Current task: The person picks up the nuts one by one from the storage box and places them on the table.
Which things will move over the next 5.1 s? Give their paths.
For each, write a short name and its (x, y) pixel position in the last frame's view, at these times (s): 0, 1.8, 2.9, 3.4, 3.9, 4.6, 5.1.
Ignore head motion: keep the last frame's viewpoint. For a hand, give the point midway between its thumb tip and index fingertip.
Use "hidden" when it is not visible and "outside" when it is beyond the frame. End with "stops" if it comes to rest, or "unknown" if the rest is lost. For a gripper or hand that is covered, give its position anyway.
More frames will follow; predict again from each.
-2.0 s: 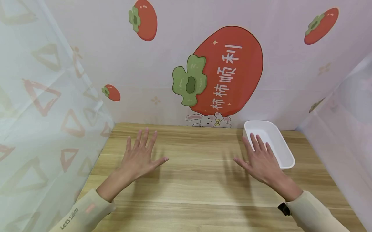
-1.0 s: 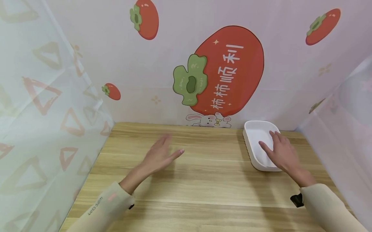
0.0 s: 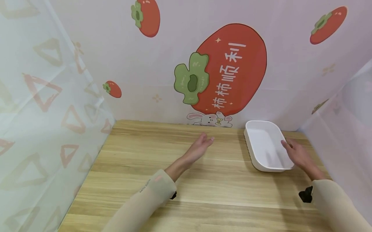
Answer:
white plastic storage box: (269, 146) (269, 145) (266, 147) (255, 146) (240, 148) (215, 157) (202, 163)
left hand: (207, 135) (257, 151) (249, 151) (240, 149) (223, 151) (196, 161) (183, 169)
right hand: (282, 141) (288, 146) (284, 152) (272, 150) (256, 151) (229, 163) (216, 167)

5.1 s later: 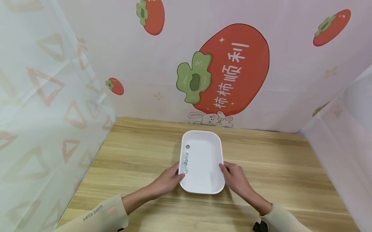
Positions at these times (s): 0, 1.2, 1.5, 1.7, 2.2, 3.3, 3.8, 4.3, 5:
left hand: (183, 167) (176, 170) (176, 169) (176, 169) (178, 179) (180, 181) unknown
right hand: (215, 166) (210, 170) (210, 170) (210, 170) (212, 162) (187, 174) (182, 175) (180, 177) (179, 177)

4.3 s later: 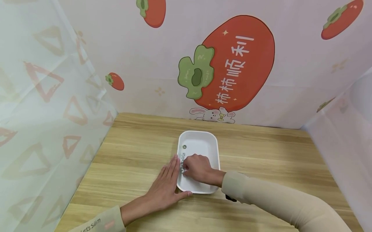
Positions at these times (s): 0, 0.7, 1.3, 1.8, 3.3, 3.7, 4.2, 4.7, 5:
small silver nut: (183, 171) (183, 171) (183, 170) (183, 169) (212, 146) (230, 135) (246, 134) (246, 142) (245, 146)
right hand: (181, 174) (180, 173) (182, 172) (184, 172) (210, 149) (229, 137) (246, 138) (247, 146) (245, 149)

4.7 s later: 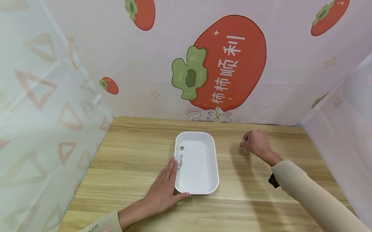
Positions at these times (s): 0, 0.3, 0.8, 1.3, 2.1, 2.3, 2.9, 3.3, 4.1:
small silver nut: (243, 140) (242, 144) (242, 148) stops
right hand: (243, 145) (242, 148) (243, 152) (242, 151) (241, 149) (241, 149) (242, 148) (231, 144) (195, 159)

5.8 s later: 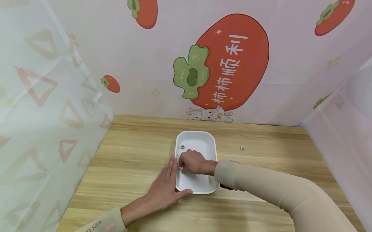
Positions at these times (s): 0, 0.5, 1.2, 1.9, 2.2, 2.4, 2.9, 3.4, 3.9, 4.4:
small silver nut: (180, 168) (180, 169) (189, 163) (199, 157) (208, 152) (216, 148) (238, 139) (252, 136) (259, 137) (258, 141)
right hand: (180, 171) (178, 172) (181, 172) (196, 160) (206, 155) (214, 151) (238, 141) (251, 138) (259, 139) (256, 143)

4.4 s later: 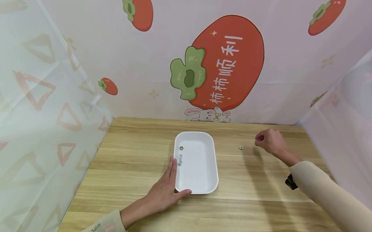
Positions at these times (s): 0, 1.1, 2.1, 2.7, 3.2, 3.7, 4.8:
small silver nut: (256, 140) (246, 147) (247, 147) (247, 147) hidden hidden (246, 148)
right hand: (255, 142) (245, 149) (245, 149) (246, 149) (238, 144) (220, 143) (187, 155)

